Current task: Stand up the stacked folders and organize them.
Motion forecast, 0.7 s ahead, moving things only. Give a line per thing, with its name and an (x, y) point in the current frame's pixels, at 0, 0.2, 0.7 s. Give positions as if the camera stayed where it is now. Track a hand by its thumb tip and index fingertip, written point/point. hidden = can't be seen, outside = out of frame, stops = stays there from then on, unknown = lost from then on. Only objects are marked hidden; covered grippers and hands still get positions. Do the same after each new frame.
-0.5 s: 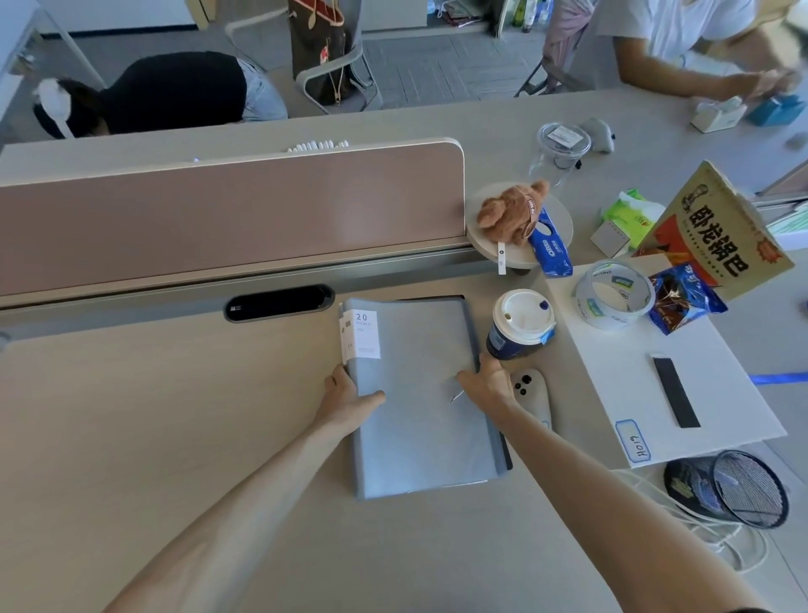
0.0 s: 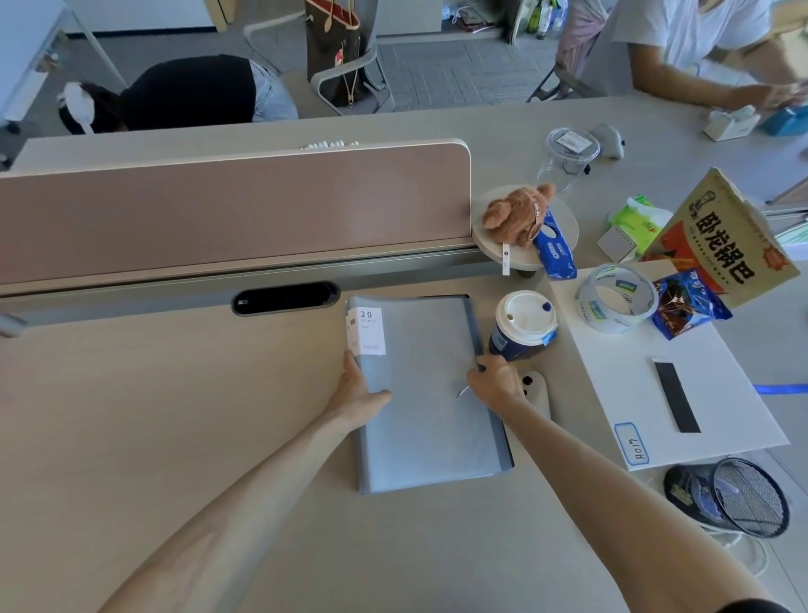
right hand: (476, 376)/(478, 378) (476, 374)/(475, 375) (469, 372)/(461, 364)

